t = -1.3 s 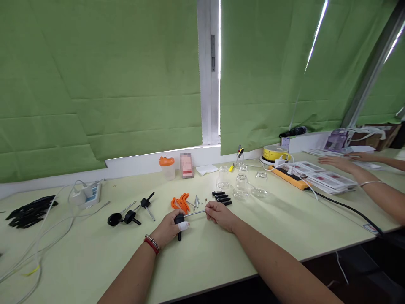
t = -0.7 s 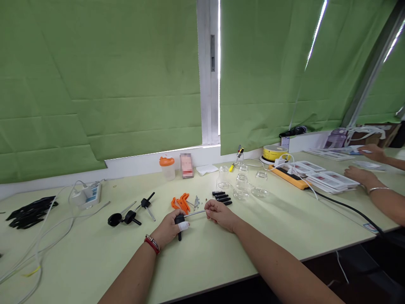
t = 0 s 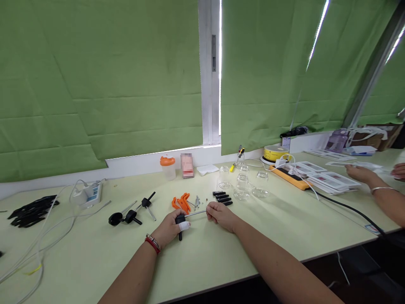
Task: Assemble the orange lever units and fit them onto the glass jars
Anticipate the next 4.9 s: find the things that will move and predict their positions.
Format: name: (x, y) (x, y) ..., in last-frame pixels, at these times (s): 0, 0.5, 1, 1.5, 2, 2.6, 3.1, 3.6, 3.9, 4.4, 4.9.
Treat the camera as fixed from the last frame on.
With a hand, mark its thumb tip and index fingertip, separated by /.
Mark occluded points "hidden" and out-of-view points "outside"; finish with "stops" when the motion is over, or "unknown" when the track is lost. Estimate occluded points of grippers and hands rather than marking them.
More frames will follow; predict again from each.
black lid with spout and metal tube: (181, 220) (181, 220) (181, 221) (175, 214) (152, 216) (126, 218) stops
black lid with spout and metal tube: (146, 203) (146, 203) (146, 203) (146, 203) (146, 203) (146, 203) (146, 203) (152, 204) (159, 209) (167, 215) (171, 219)
left hand: (190, 223)/(187, 219) (191, 224)/(187, 219) (191, 224)/(188, 219) (183, 213)/(181, 209) (142, 210)/(138, 212) (150, 214)/(157, 211) (171, 214)/(176, 208) (161, 209)/(163, 204) (157, 212)/(164, 204) (166, 218)/(168, 215) (173, 224)/(176, 218)
right hand: (205, 207)/(209, 215) (204, 211)/(208, 213) (205, 210)/(210, 216) (206, 206)/(208, 214) (206, 207)/(206, 215) (211, 203)/(210, 207) (208, 207)/(202, 200) (210, 208)/(208, 211) (213, 211)/(211, 215) (212, 212)/(209, 216) unknown

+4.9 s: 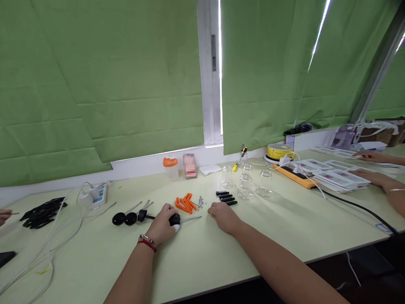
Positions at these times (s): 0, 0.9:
left hand: (177, 225)/(180, 218) (184, 213)/(187, 212)

